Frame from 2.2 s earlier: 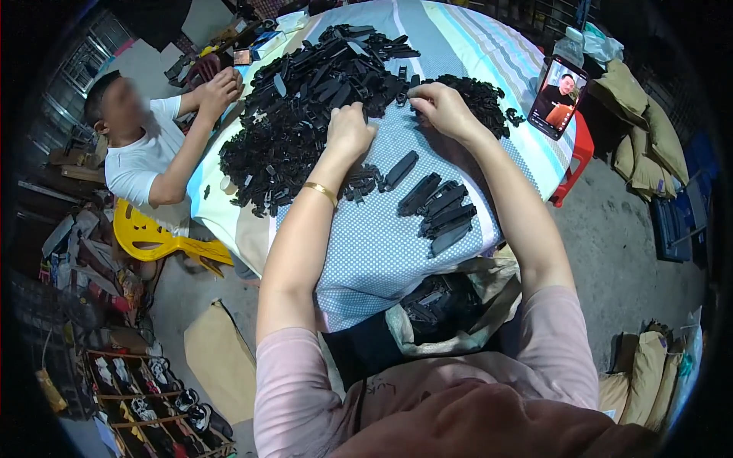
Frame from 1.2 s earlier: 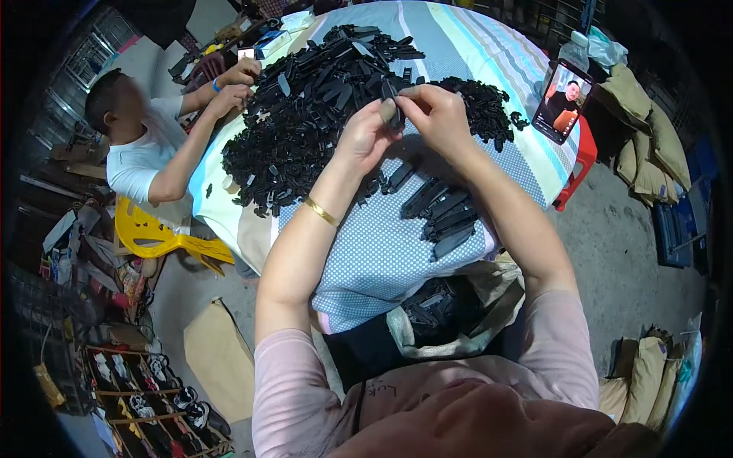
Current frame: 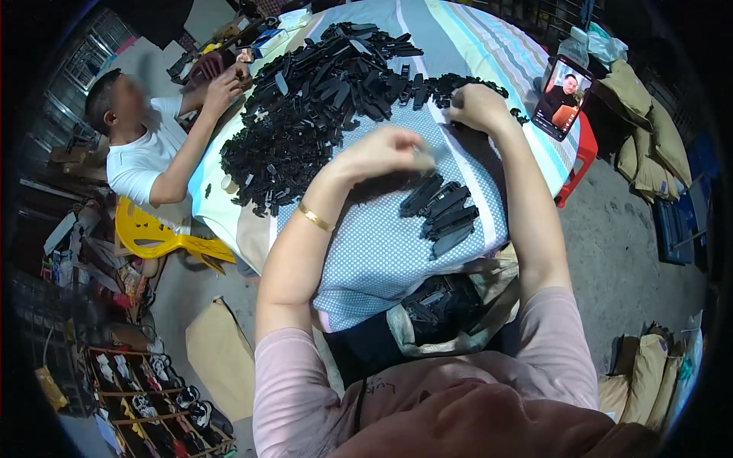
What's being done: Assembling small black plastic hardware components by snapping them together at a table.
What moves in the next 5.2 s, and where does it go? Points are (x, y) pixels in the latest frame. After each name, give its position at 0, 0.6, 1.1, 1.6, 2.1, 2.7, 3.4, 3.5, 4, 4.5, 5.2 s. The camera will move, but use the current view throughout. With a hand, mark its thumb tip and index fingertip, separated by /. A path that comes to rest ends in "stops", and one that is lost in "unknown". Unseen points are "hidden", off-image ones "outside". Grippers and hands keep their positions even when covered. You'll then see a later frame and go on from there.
long black plastic shell: hidden hidden (403, 98) (383, 99) (382, 110) (374, 116) (402, 139) hidden hidden hidden hidden
long black plastic shell: hidden hidden hidden hidden hidden hidden hidden hidden (390, 106) (384, 106) (381, 121)
left hand: (425, 157)/(423, 154) (422, 93)/(409, 78) (400, 118)/(390, 105) (372, 90)/(381, 90) (382, 92)/(380, 97) (364, 92)/(355, 99) (395, 146)/(387, 131) (396, 137)/(385, 124) (387, 113)/(387, 93) (369, 89)/(381, 82) (368, 103)/(371, 98)
right hand: (445, 116)/(453, 109) (433, 110)/(438, 104) (413, 106)/(410, 95) (398, 105)/(395, 92) (396, 115)/(392, 102) (392, 134)/(385, 122) (428, 105)/(431, 95) (417, 98)/(415, 86) (404, 92)/(399, 86) (400, 109)/(398, 95) (390, 133)/(397, 129)

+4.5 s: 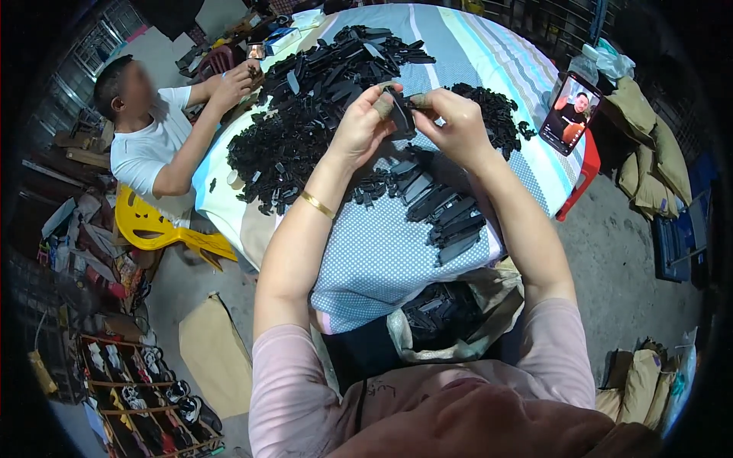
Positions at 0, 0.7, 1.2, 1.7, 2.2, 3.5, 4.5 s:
long black plastic shell: (400, 111) (395, 126) (406, 127) hidden hidden hidden hidden
long black plastic shell: hidden hidden hidden (407, 108) (390, 114) (397, 123) hidden
left hand: (386, 94)/(398, 87) (383, 107)/(385, 102) (408, 105)/(421, 112) (410, 114)/(408, 111) (383, 101)/(403, 98) (391, 98)/(389, 97) (396, 106)/(397, 107)
right hand: (415, 115)/(414, 102) (404, 138)/(411, 135) (461, 143)/(456, 125) (413, 111)/(408, 93) (414, 141)/(427, 137) (405, 130)/(407, 119) (436, 174)/(434, 159)

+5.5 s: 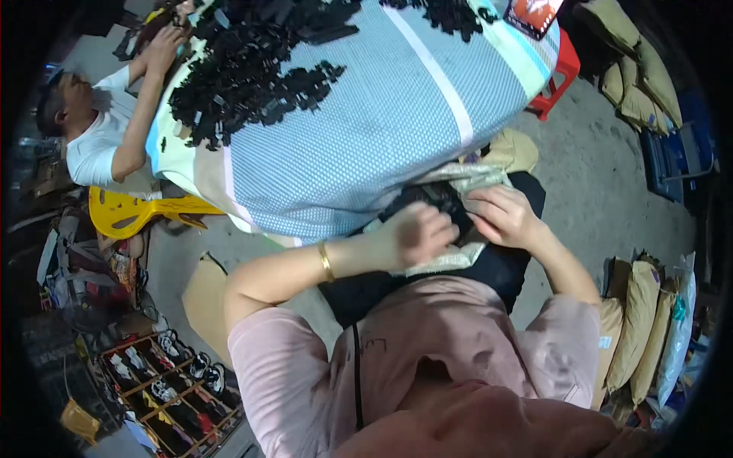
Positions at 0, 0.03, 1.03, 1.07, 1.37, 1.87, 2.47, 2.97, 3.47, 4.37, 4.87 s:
heap of long black plastic shells: (312, 16) (312, 16) outside outside outside (321, 23) (366, 38) (334, 40) stops
long black plastic shell: hidden hidden hidden hidden hidden hidden hidden hidden (409, 48) (425, 69) (424, 69)
left hand: (442, 246)/(450, 228) (444, 245)/(452, 227) outside outside outside outside (347, 28)/(359, 5) (373, 12)/outside (398, 35)/(426, 43) (425, 59)/(421, 59) (425, 70)/(412, 60)
right hand: (476, 217)/(473, 207) (479, 208)/(476, 197) outside outside outside outside/(338, 4) (409, 9)/(412, 2) (462, 34)/(461, 21) (456, 53)/(451, 34) (439, 83)/(438, 69) (429, 114)/(434, 96)

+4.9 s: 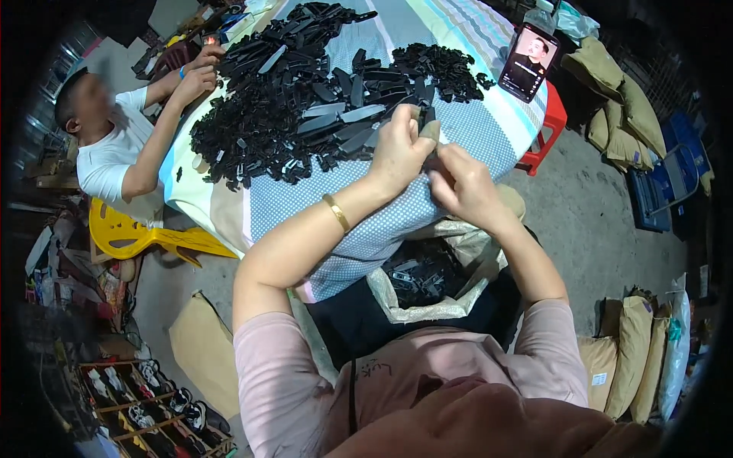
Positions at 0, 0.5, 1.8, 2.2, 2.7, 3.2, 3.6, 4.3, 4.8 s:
long black plastic shell: hidden hidden (426, 126) (422, 136) (420, 146) hidden hidden hidden hidden
long black plastic shell: hidden hidden hidden hidden (427, 119) (427, 119) (433, 118) (430, 131) (429, 137)
left hand: (429, 134)/(418, 124) (406, 127)/(381, 118) (422, 110)/(430, 99) (424, 114)/(429, 105) (418, 116)/(414, 105) (421, 136)/(413, 121) (423, 132)/(423, 109) (434, 126)/(434, 133) (429, 125)/(427, 121)
right hand: (432, 173)/(436, 157) (450, 237)/(458, 223) (443, 132)/(443, 116) (433, 144)/(434, 129) (421, 173)/(428, 152) (457, 221)/(454, 202) (465, 95)/(468, 88) (452, 135)/(448, 117) (442, 147)/(441, 121)

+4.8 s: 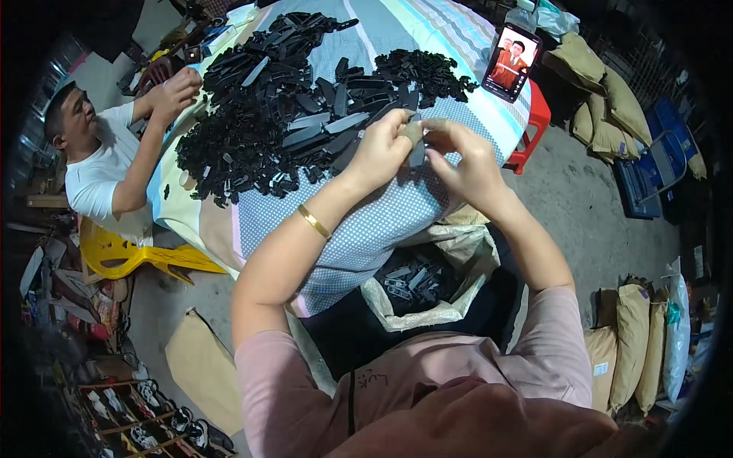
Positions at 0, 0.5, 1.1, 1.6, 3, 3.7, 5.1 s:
long black plastic shell: (417, 143) (416, 149) (430, 229) hidden hidden hidden hidden
long black plastic shell: hidden hidden (389, 141) (404, 119) (395, 118) (408, 117) (412, 139)
left hand: (416, 131)/(415, 127) (418, 130)/(405, 123) (395, 153)/(374, 137) (404, 136)/(397, 134) (392, 110)/(403, 106) (410, 123)/(417, 106) (409, 139)/(401, 127)
right hand: (431, 152)/(429, 126) (423, 173)/(425, 160) (451, 220)/(457, 208) (431, 125)/(419, 104) (427, 142)/(419, 127) (435, 115)/(421, 105) (418, 164)/(425, 156)

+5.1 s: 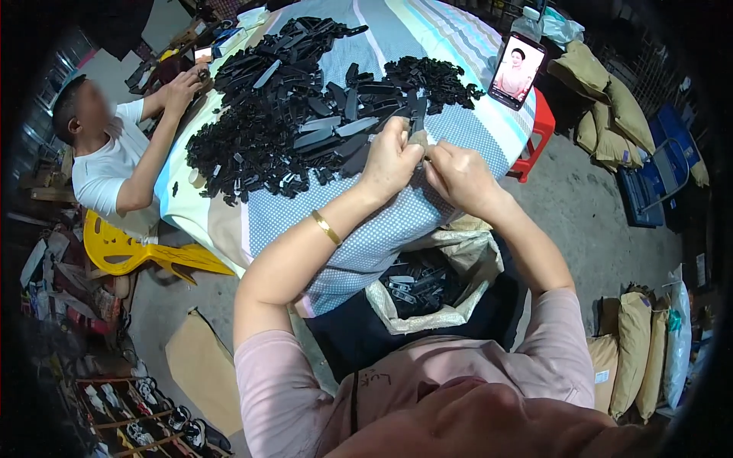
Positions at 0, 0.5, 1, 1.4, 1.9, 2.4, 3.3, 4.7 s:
long black plastic shell: (420, 143) (448, 188) hidden hidden hidden hidden hidden hidden
long black plastic shell: hidden hidden hidden (401, 122) (418, 130) (422, 140) (438, 240) hidden
left hand: (417, 144)/(410, 132) (448, 198)/(441, 183) (370, 125)/(362, 115) (404, 114)/(412, 114) (415, 119)/(426, 118) (418, 133)/(415, 134) (377, 145)/(366, 135) (384, 102)/(397, 97)
right hand: (425, 168)/(433, 160) (476, 115)/(476, 105) (459, 117)/(459, 105) (434, 133)/(426, 120) (437, 124)/(426, 118) (433, 152)/(431, 136) (461, 248)/(469, 225) (423, 125)/(414, 112)

